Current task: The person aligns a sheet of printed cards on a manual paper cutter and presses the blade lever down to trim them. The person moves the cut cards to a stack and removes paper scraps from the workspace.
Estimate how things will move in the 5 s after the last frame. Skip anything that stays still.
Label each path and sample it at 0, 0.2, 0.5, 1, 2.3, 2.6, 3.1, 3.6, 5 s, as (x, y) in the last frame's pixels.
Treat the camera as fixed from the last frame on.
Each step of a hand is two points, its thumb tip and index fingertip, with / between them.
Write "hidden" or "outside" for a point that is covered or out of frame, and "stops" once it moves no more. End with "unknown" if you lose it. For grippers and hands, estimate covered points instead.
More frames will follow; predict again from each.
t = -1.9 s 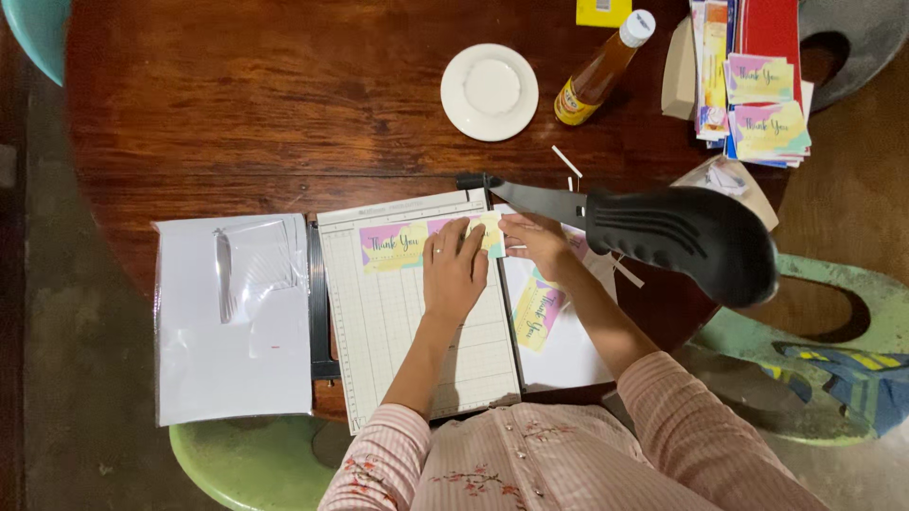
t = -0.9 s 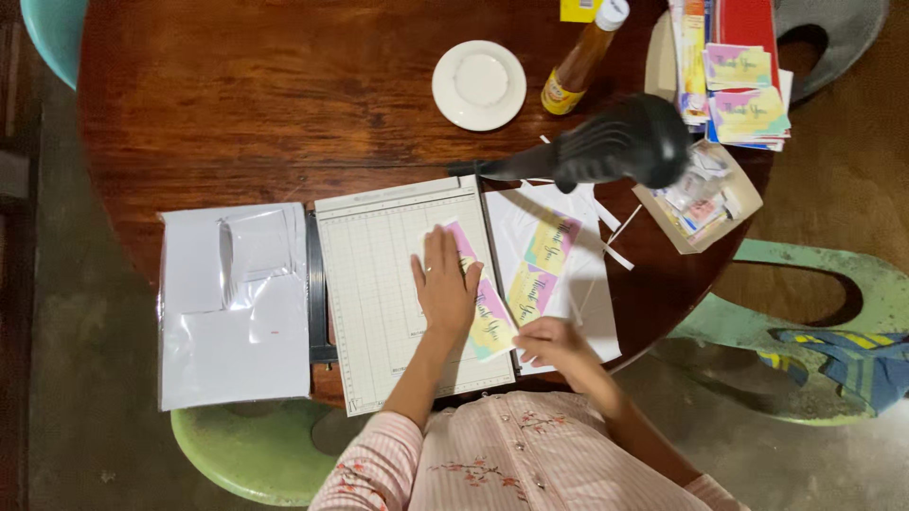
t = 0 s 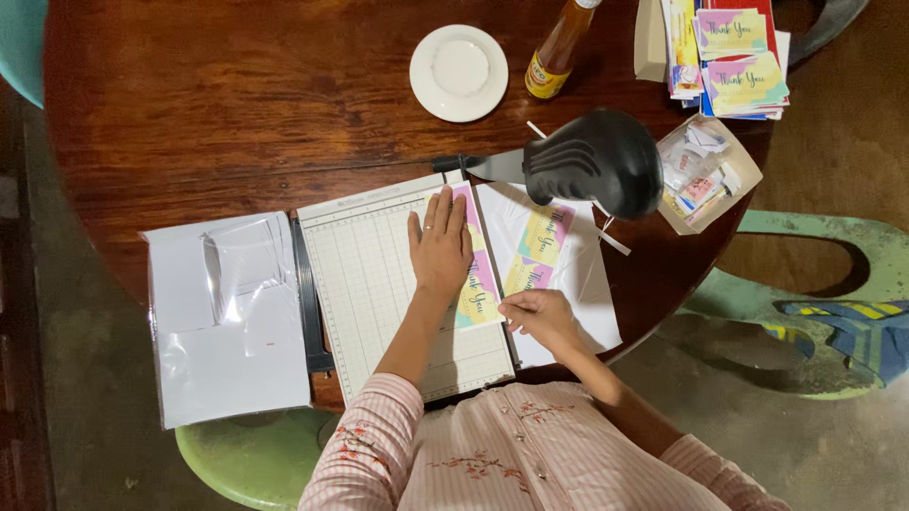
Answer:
paper cutter blade lever with black handle: (579, 162) (579, 162) (579, 162) (579, 162) (579, 162) (579, 162) (546, 361) (528, 393) (531, 382)
left hand: (464, 227)/(459, 196) (463, 226)/(459, 197) (463, 225)/(459, 196) (463, 225)/(459, 195) (461, 225)/(458, 191) (460, 224)/(457, 189) (463, 224)/(457, 186) (459, 243)/(462, 192) (462, 252)/(457, 184)
right hand: (503, 308)/(502, 305) (503, 308)/(503, 306) (503, 307)/(502, 307) (503, 306)/(503, 305) (501, 314)/(500, 307) (529, 255)/(525, 244) (603, 398)/(570, 376) (547, 451)/(530, 430) (491, 293)/(498, 296)

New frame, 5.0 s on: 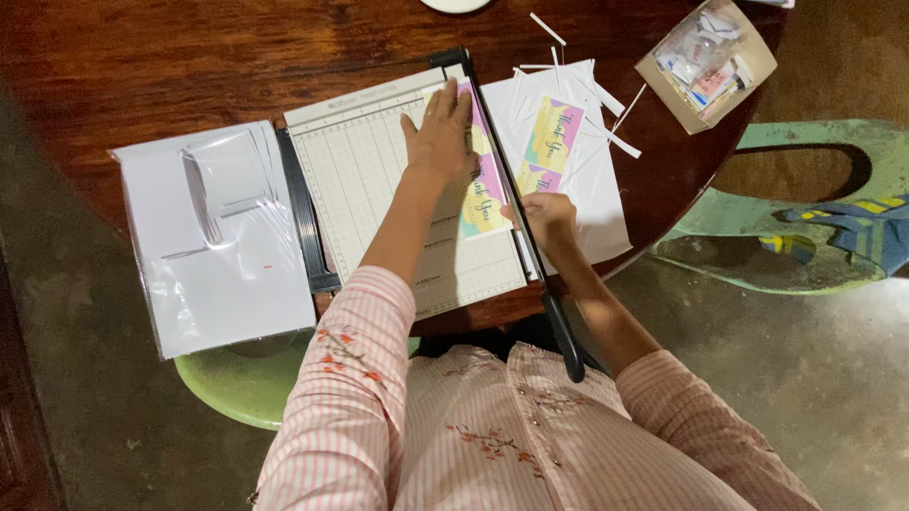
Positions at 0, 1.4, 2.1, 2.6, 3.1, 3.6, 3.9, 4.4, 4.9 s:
paper cutter blade lever with black handle: (547, 295) (547, 295) (547, 295) (523, 257) (522, 246) (521, 253) (627, 49) outside outside
pastel Thank You card strip: (469, 159) (474, 160) (469, 161) (470, 167) (469, 157) (465, 161) (471, 170) (449, 182) (431, 145)
left hand: (473, 168)/(466, 93) (477, 191)/(479, 143) (476, 187)/(478, 145) (476, 188)/(478, 158) (492, 232)/(476, 153) (494, 235)/(477, 156) (500, 216)/(473, 160) (477, 228)/(477, 204) (475, 148)/(466, 125)
right hand: (504, 210)/(510, 214) (508, 209)/(514, 212) (550, 253)/(543, 255) (543, 300)/(538, 315) (544, 297)/(534, 319) (545, 301)/(537, 328) (703, 59)/(584, 107) (518, 153)/(516, 146) (500, 129)/(497, 127)

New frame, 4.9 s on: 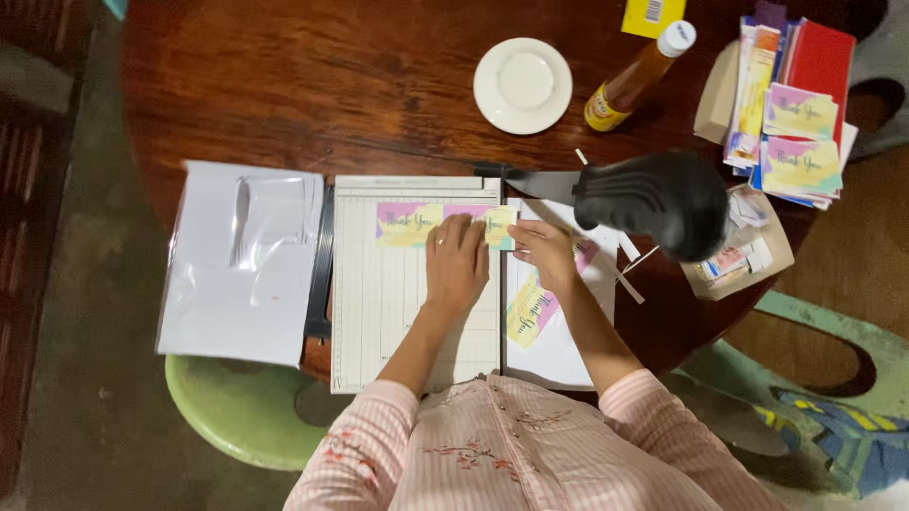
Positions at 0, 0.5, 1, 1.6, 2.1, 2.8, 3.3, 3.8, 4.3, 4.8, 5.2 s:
paper cutter blade lever with black handle: (639, 199) (639, 199) (639, 199) (639, 199) (639, 199) (536, 397) (498, 350) (638, 145) (667, 7) stops
pastel Thank You card strip: (446, 226) (434, 220) (436, 219) (437, 218) (436, 214) (432, 206) (428, 208) (448, 233) (483, 233) (496, 222) (501, 218)
left hand: (481, 245)/(480, 223) (483, 233)/(487, 206) (487, 233)/(489, 205) (489, 232)/(490, 204) (489, 233)/(495, 202) (487, 228)/(496, 188) (485, 226)/(491, 189) (479, 246)/(484, 211) (479, 236)/(482, 214) (481, 234)/(487, 208) (487, 233)/(491, 207)
right hand: (515, 229)/(514, 224) (510, 219)/(507, 220) (510, 218)/(509, 221) (511, 218)/(509, 220) (521, 209)/(525, 218) (614, 458)/(559, 418) (496, 452)/(489, 438) (864, 295)/(756, 123) (561, 198)/(570, 178) (551, 225)/(553, 227) (554, 218)/(554, 218)

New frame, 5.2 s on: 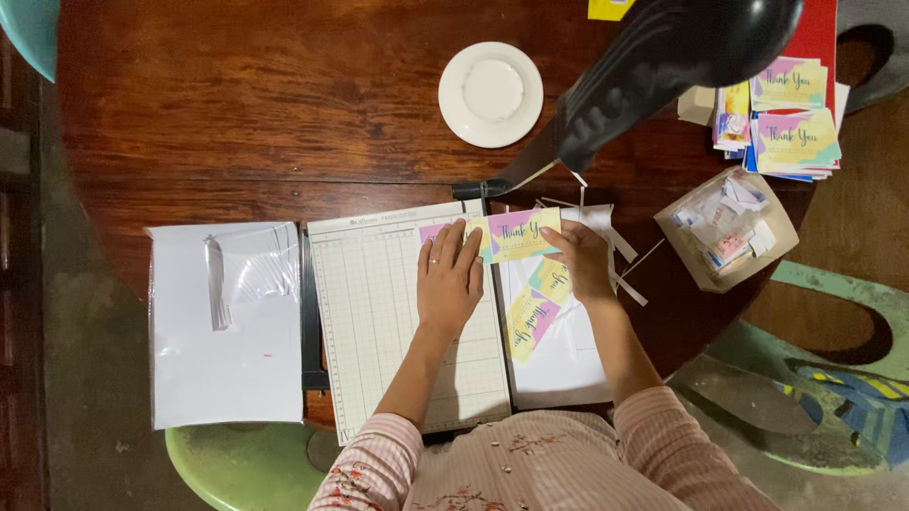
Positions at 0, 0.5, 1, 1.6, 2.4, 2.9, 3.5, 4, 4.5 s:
paper cutter blade lever with black handle: (646, 71) (646, 71) (646, 71) (646, 71) (613, 268) (506, 364) (613, 303) (633, 195) (633, 195)
pastel Thank You card strip: (490, 238) (492, 238) (491, 237) (492, 235) (487, 238) (451, 238) (462, 241) (478, 248) (473, 236)
left hand: (476, 259)/(476, 232) (476, 260)/(478, 230) (476, 258)/(478, 229) (478, 258)/(479, 228) (476, 256)/(477, 227) (478, 255)/(479, 224) (492, 268)/(497, 261) (496, 296)/(505, 281) (487, 260)/(486, 234)
right hand: (546, 230)/(547, 227) (547, 231)/(549, 226) (548, 231)/(549, 225) (550, 229)/(551, 224) (735, 292)/(724, 255) (492, 470)/(485, 450) (684, 399)/(595, 309) (483, 226)/(493, 208) (503, 246)/(505, 245)

